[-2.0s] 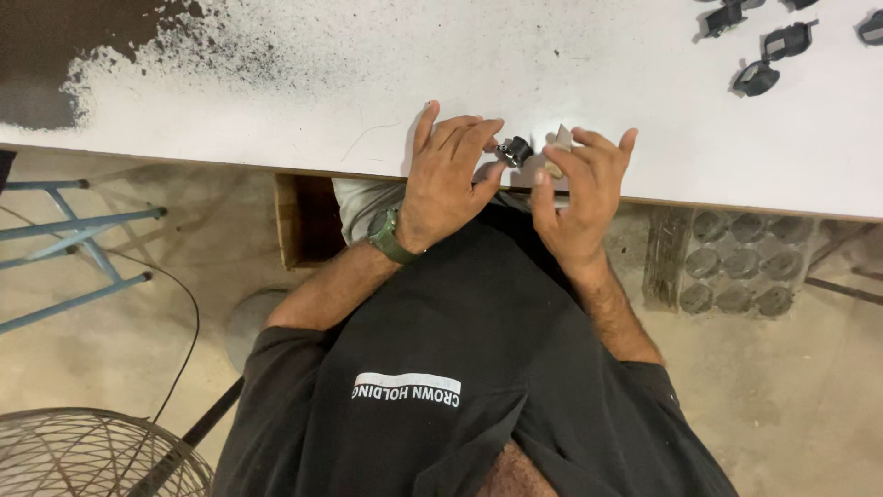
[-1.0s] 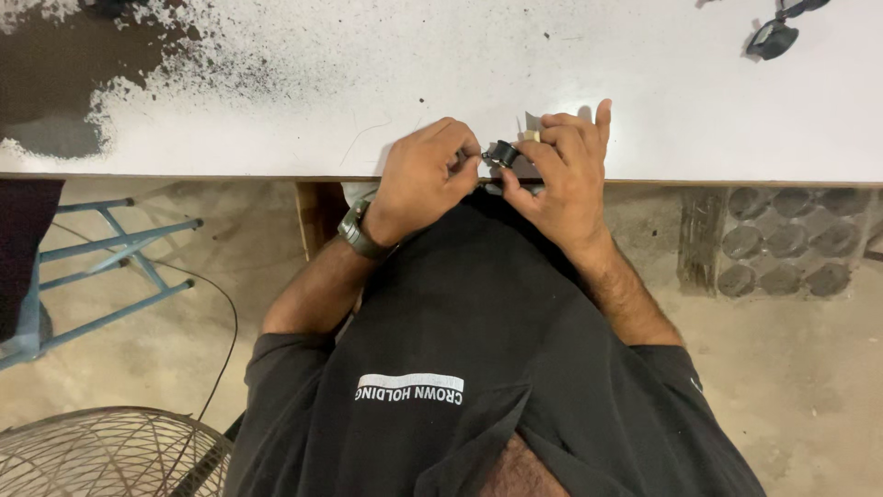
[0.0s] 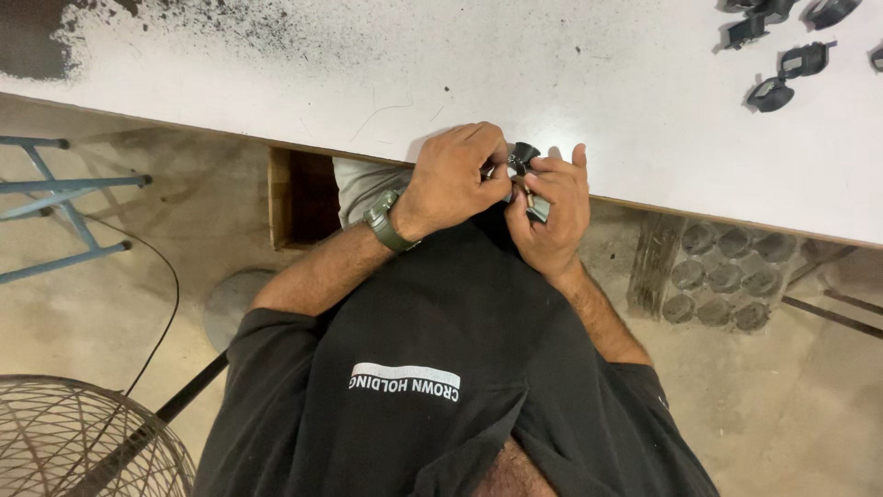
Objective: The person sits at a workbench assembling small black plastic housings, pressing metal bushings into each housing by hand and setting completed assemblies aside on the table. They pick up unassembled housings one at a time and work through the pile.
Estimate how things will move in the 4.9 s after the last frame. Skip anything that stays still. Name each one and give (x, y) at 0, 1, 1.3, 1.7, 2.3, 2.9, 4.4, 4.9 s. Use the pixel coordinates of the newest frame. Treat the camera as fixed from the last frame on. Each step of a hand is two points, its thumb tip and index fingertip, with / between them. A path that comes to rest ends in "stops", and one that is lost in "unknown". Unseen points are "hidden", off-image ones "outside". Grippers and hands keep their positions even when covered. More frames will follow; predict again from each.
small blade with taped handle: (528, 197) (634, 137) (615, 125) (549, 137) (588, 154) (557, 129) (528, 178) (525, 181)
small black plastic bobbin: hidden outside (536, 109) (521, 152) (517, 139) (520, 142) stops
left hand: (499, 165)/(492, 160) outside (530, 127)/(541, 94) (512, 171)/(524, 133) (503, 149)/(525, 121) (506, 161)/(501, 156) stops
right hand: (521, 186)/(529, 180) (627, 151)/(636, 141) (589, 156)/(595, 138) (541, 158)/(533, 140) (550, 177)/(557, 159) (514, 161)/(538, 144) (522, 174)/(528, 164) (518, 173)/(525, 167)

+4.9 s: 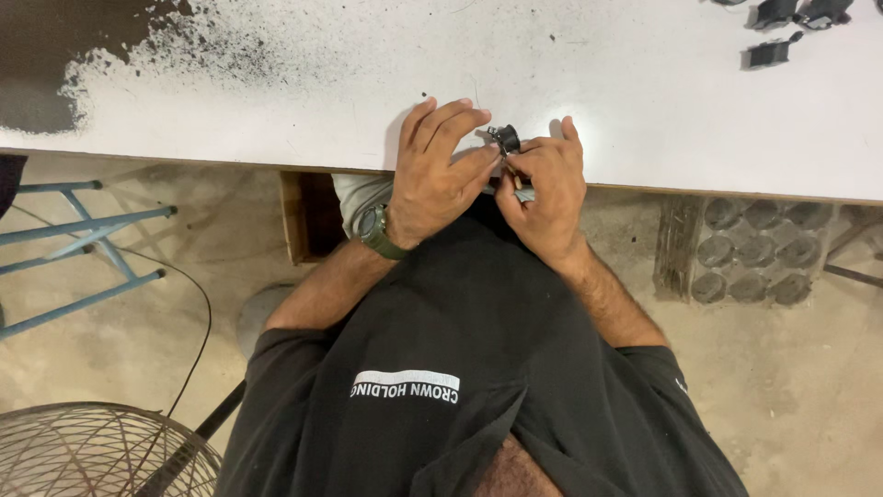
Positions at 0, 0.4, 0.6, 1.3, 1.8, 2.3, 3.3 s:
small blade with taped handle: (515, 174) (516, 177) (513, 187) (517, 181) (531, 168) (531, 118) (526, 129)
left hand: (492, 162)/(493, 152) (483, 153)/(481, 147) (483, 152)/(481, 149) (488, 155)/(485, 153) (482, 148)/(479, 117) (493, 146)/(495, 133) (474, 158)/(469, 150)
right hand: (508, 167)/(513, 160) (509, 167)/(514, 166) (511, 178)/(513, 178) (513, 168)/(511, 166) (533, 177)/(523, 175) (503, 157)/(516, 129) (501, 168)/(511, 144)

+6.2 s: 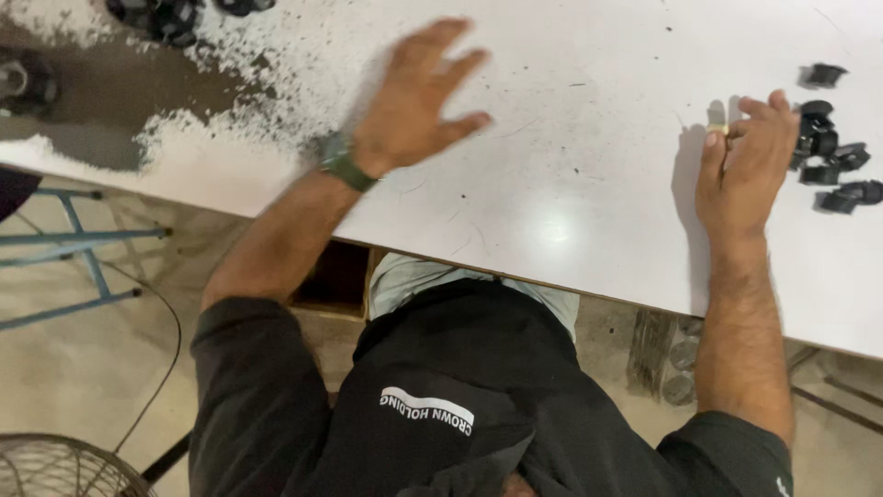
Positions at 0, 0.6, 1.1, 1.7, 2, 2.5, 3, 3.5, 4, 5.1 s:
small blade with taped handle: (717, 126) (589, 142) (575, 141) (632, 108) (580, 114) (608, 189) (601, 238) (568, 261) (555, 259) (537, 272)
round black stator housing with metal hub: (168, 14) (168, 14) (184, 24) (580, 150) (526, 153) (410, 164) (498, 233) (509, 243) (509, 243) (503, 246)
left hand: (479, 119)/(474, 53) (236, 144)/(225, 111) outside (396, 160)/(361, 100) (472, 219)/(450, 127) (423, 215)/(430, 141) (513, 280)/(527, 201) (525, 265)/(522, 240) (512, 259)/(512, 245) (510, 253)/(512, 241)
right hand: (723, 141)/(735, 126) (592, 150)/(603, 135) (574, 149)/(579, 144) (631, 120)/(621, 117) (586, 128)/(571, 132) (601, 202)/(605, 202) (596, 250)/(614, 248) (563, 268)/(584, 268) (546, 255)/(560, 252) (527, 265)/(536, 261)

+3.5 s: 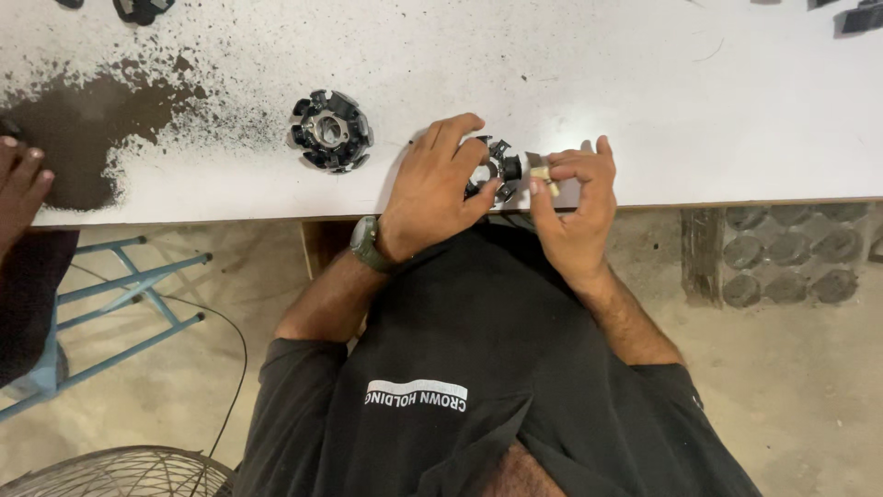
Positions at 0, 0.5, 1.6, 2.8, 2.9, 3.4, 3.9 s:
small blade with taped handle: (539, 170) (527, 172) (509, 191) (507, 193) (506, 193) (510, 176) (510, 176)
left hand: (492, 186)/(481, 160) (477, 183)/(472, 168) (476, 179)/(472, 164) (475, 180)/(467, 179) (475, 179)/(467, 177) (471, 173)/(456, 151) (471, 164)/(469, 149)
right hand: (538, 180)/(558, 172) (518, 170)/(529, 162) (499, 186)/(503, 179) (499, 190)/(502, 183) (500, 189)/(501, 182) (505, 175)/(515, 170) (503, 173)/(508, 169)

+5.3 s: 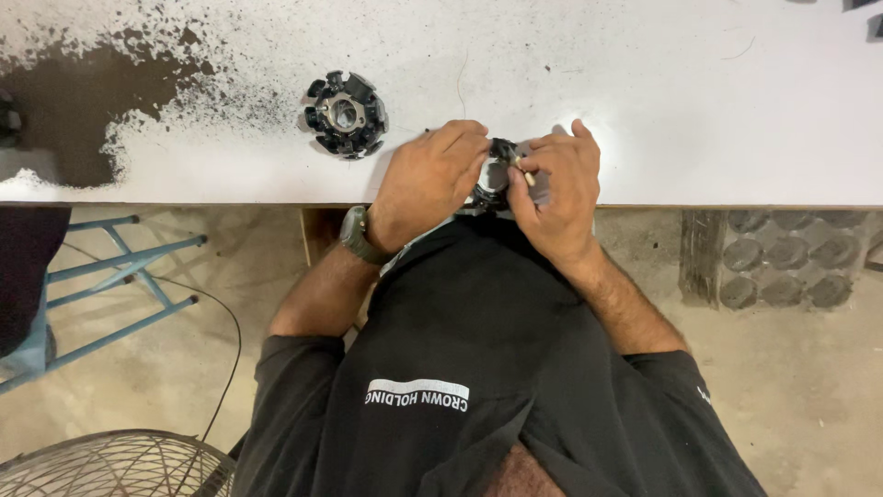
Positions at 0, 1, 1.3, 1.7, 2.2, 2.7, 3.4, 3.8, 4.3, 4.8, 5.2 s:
small blade with taped handle: (524, 171) (509, 186) (507, 183) (646, 110) (575, 161) (522, 185) (522, 180) (526, 178) (527, 185) (532, 182) (524, 186)
round black stator housing with metal hub: (491, 174) (496, 176) (498, 174) (658, 62) (718, 31) stops
round black stator housing with metal hub: (344, 115) (344, 115) (344, 115) (346, 106) (487, 168) stops
left hand: (485, 161)/(487, 145) (473, 181)/(472, 167) (476, 185)/(473, 171) (391, 132)/(318, 34) (513, 209)/(507, 111) (492, 176)/(488, 158) stops
right hand: (516, 169)/(524, 165) (501, 183)/(507, 179) (506, 182)/(507, 175) (635, 116)/(655, 112) (574, 173)/(593, 162) (517, 187)/(527, 177) (517, 175)/(521, 168) (521, 180)/(532, 173) (521, 180)/(525, 173) (526, 181)/(538, 176) (519, 188)/(528, 183)

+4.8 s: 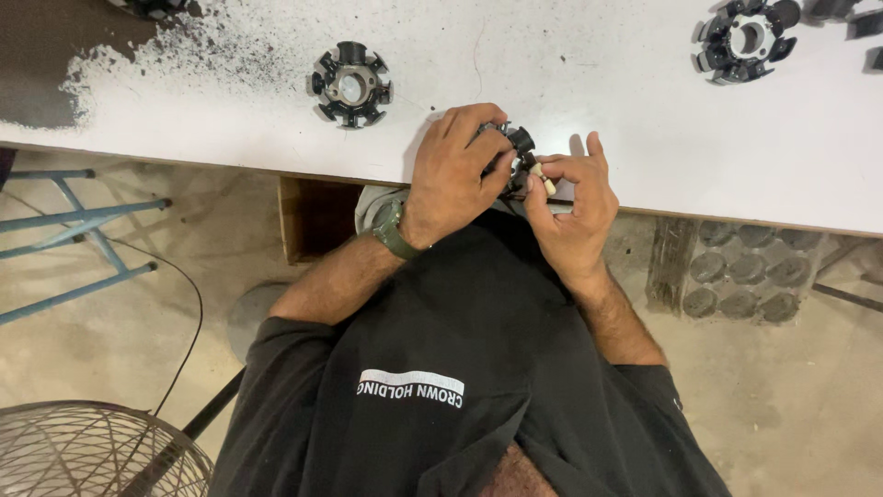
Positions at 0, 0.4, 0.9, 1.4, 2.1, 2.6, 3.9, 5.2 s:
round black stator housing with metal hub: (501, 159) (502, 159) (502, 159) (501, 156) (513, 162) (510, 164) (514, 175) (515, 169)
left hand: (508, 158)/(504, 148) (504, 160)/(500, 150) (498, 163)/(498, 152) (495, 162)/(495, 152) (516, 175)/(508, 143) (509, 151)/(505, 133) (501, 164)/(509, 146) (492, 172)/(492, 160)
right hand: (534, 174)/(549, 170) (526, 181)/(537, 176) (531, 175)/(537, 168) (522, 170)/(528, 165) (541, 179)/(551, 179) (540, 169)/(553, 162) (523, 186)/(535, 181) (524, 175)/(531, 173)

